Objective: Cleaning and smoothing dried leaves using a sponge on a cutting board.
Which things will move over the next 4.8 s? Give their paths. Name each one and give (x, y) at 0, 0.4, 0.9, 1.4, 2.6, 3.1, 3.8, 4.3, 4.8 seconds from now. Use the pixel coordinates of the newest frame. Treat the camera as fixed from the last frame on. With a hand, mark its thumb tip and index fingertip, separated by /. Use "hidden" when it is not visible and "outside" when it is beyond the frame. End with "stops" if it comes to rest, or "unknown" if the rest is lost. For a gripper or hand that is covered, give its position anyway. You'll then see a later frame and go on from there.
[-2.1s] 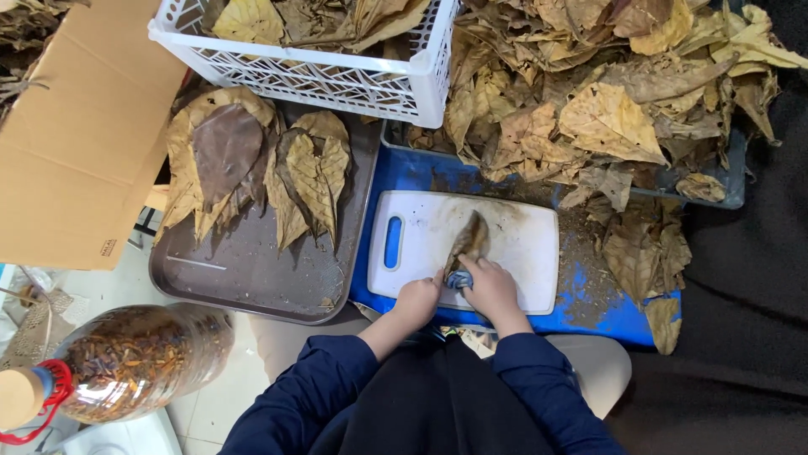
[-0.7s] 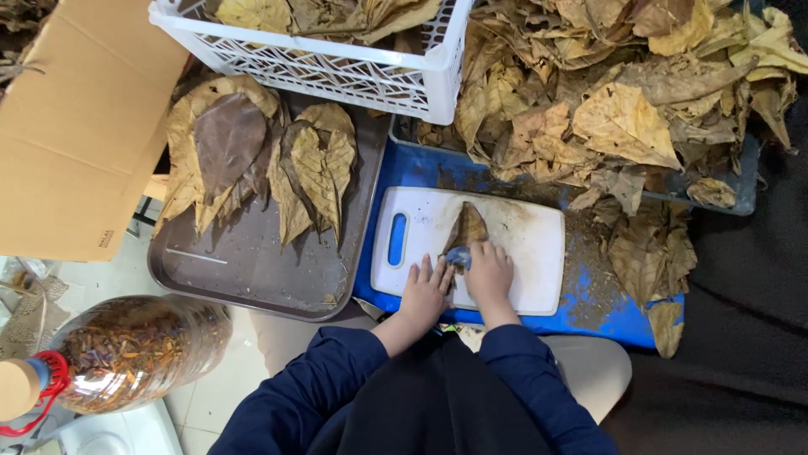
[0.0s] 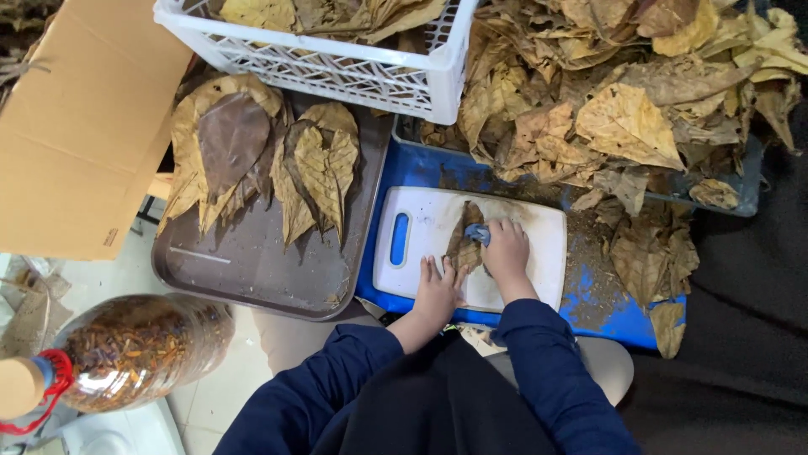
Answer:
blue sponge cloth: (477, 234) (468, 246) (455, 269) (453, 246) (449, 231) (441, 238) (490, 233) (472, 238) (460, 264)
narrow brown dried leaf: (465, 240) (467, 234) (469, 232) (461, 228) (455, 223) (459, 221) (469, 239) (465, 239) (470, 233)
left hand: (464, 301)/(465, 266) (465, 307)/(464, 268) (466, 309)/(459, 271) (463, 316)/(462, 270) stops
right hand: (488, 244)/(489, 229) (480, 254)/(480, 237) (475, 276)/(461, 255) (465, 254)/(455, 237) (457, 239)/(451, 222) (454, 246)/(450, 227) (493, 243)/(490, 226) (482, 249)/(483, 230) (472, 274)/(465, 253)

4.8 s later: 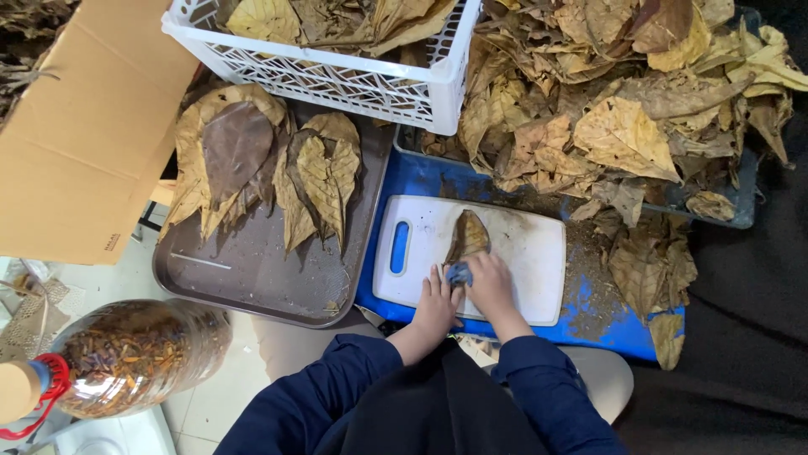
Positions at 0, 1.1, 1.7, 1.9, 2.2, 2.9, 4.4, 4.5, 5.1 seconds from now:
blue sponge cloth: (458, 273) (500, 272) (511, 279) (471, 269) (460, 274) (475, 281) (489, 238) stops
left hand: (459, 324)/(458, 281) (481, 277)/(471, 259) (473, 263)/(472, 261) (457, 268)/(458, 263) (442, 277)/(440, 264) (461, 334)/(465, 291) stops
right hand: (471, 283)/(463, 262) (499, 282)/(500, 260) (507, 287)/(508, 265) (478, 281)/(469, 251) (471, 283)/(464, 256) (483, 292)/(473, 268) (495, 246)/(491, 231) stops

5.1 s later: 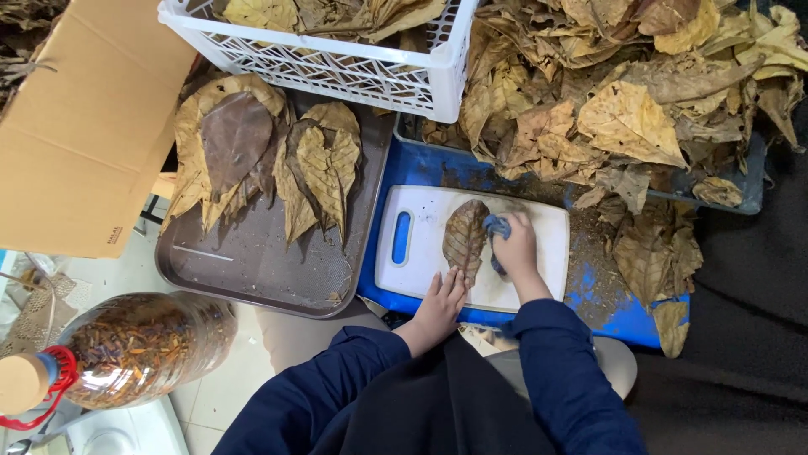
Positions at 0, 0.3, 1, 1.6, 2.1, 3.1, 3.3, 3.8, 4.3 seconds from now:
blue sponge cloth: (496, 226) (453, 274) (452, 267) (452, 270) (457, 262) (441, 234) (451, 232) (482, 226) (477, 240)
right hand: (497, 240)/(496, 222) (468, 278)/(456, 258) (466, 268)/(456, 251) (465, 276)/(453, 254) (469, 269)/(461, 252) (452, 222)/(448, 219) (461, 238)/(454, 221) (489, 237)/(491, 218) (491, 244)/(487, 228)

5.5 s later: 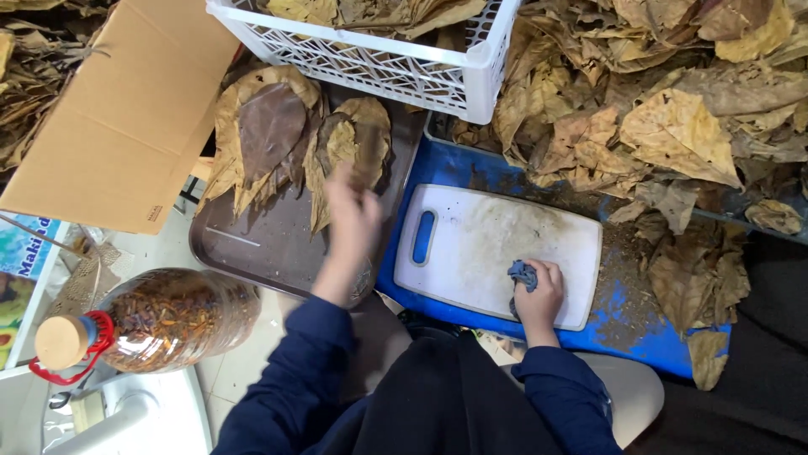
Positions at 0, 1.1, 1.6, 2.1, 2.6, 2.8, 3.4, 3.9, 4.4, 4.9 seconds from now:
blue sponge cloth: (521, 274) (517, 273) (520, 273) (521, 271) (557, 280) (560, 284) (492, 281) (507, 257) (520, 227) (508, 232)
narrow brown dried leaf: (367, 152) (304, 129) stops
broad brown dried leaf: hidden hidden hidden outside (499, 235) (488, 251) stops
bunch of dried leaves: (631, 32) (631, 32) outside (664, 34) stops
left hand: (367, 194)/(347, 160) (581, 103)/(627, 43) (675, 4)/outside outside (479, 230)/(475, 224) (481, 251)/(465, 236) (478, 331)/(494, 303) (472, 343)/(485, 304) stops
right hand: (526, 280)/(524, 264) (523, 282)/(525, 265) (521, 280)/(527, 263) (522, 282)/(528, 262) (551, 287)/(559, 269) (556, 281)/(565, 272) (501, 292)/(493, 272) (517, 271)/(514, 248) (526, 239)/(528, 219) (517, 247)/(519, 225)

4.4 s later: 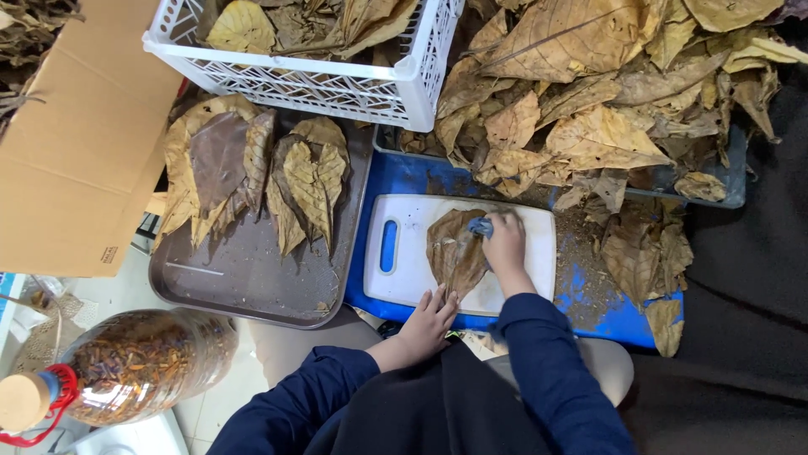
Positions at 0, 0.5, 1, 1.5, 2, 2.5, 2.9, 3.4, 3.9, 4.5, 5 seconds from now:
blue sponge cloth: (481, 226) (471, 232) (461, 263) (455, 283) (469, 269) (432, 256) (429, 268) (443, 284) (438, 275) (462, 273) (478, 247)
left hand: (446, 345)/(456, 303) (445, 345)/(456, 305) (444, 343)/(457, 302) (444, 342)/(458, 302) (449, 343)/(457, 302) (448, 336)/(456, 305) (450, 328)/(458, 305) (448, 325)/(455, 303) (449, 329)/(456, 308) (455, 324)/(455, 304) (457, 326)/(455, 305)
right hand: (488, 237)/(488, 218) (481, 245)/(480, 225) (476, 274)/(468, 251) (469, 291)/(455, 267) (480, 278)/(469, 254) (443, 255)/(434, 244) (437, 256)/(428, 250) (452, 286)/(444, 270) (444, 274)/(438, 262) (472, 284)/(464, 260) (488, 257)/(485, 235)

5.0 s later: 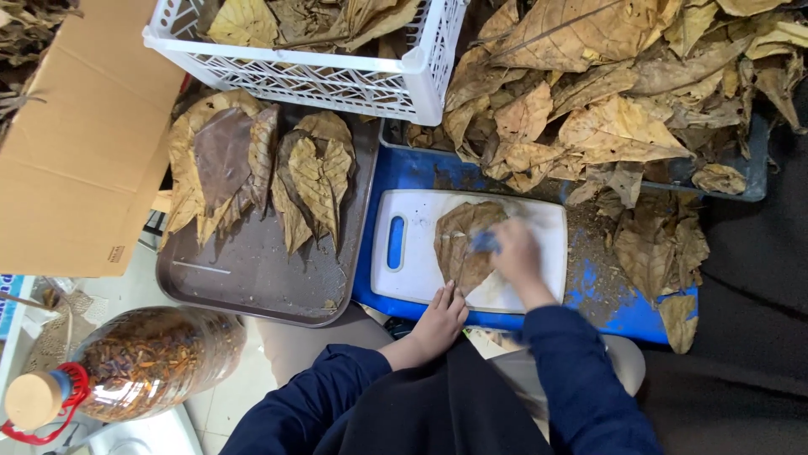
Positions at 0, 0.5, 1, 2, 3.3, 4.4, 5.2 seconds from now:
blue sponge cloth: (485, 241) (503, 224) (542, 262) (528, 267) (467, 281) (454, 280) (435, 262)
left hand: (464, 322)/(462, 301) (469, 301)/(471, 288) (465, 307)/(467, 265) (457, 300)/(451, 298) (458, 338)/(467, 296) (455, 338)/(461, 297) (451, 335)/(464, 296)
right hand: (495, 252)/(492, 229) (509, 233)/(510, 218) (542, 269)/(544, 249) (526, 274)/(528, 256) (479, 290)/(469, 269) (466, 286)/(455, 265) (440, 249)/(438, 246)

